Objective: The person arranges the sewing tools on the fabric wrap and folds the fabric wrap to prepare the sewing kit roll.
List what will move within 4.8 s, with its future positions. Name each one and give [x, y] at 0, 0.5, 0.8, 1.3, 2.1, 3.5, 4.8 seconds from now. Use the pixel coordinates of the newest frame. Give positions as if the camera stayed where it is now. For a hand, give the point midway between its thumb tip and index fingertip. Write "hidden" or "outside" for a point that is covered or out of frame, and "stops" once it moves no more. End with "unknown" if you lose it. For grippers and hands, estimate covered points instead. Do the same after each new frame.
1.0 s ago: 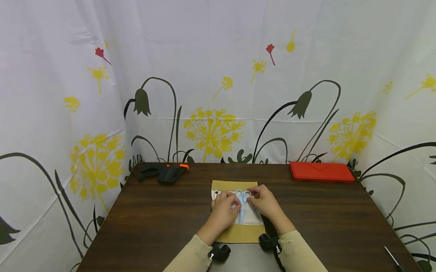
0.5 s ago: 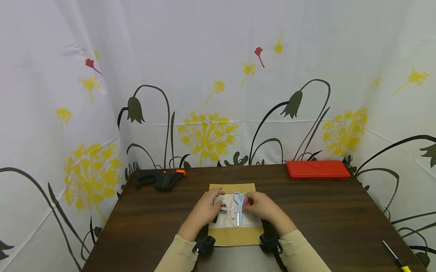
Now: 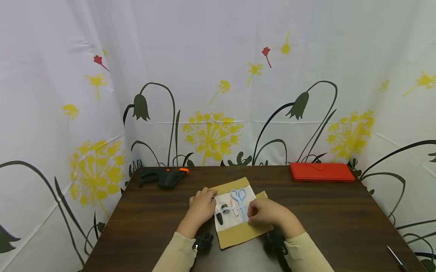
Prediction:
mustard yellow fabric wrap: [236, 212] [237, 204] [239, 200] [238, 198] [238, 193] [239, 208] [239, 211]
left hand: [208, 195] [206, 208] [209, 212] [210, 213] [206, 199] [205, 196] [229, 213]
right hand: [242, 218] [248, 209] [255, 202] [252, 211] [254, 200] [254, 200] [231, 196]

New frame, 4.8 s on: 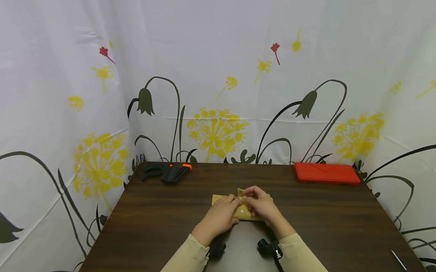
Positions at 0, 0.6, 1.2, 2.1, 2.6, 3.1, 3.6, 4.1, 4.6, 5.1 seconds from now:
left hand: [232, 211] [234, 208] [234, 209] [231, 208] [230, 208] [229, 208] [227, 208] [227, 203] [225, 208] [207, 214]
right hand: [234, 194] [234, 197] [235, 199] [234, 202] [234, 203] [232, 205] [232, 205] [231, 204] [233, 204] [250, 213]

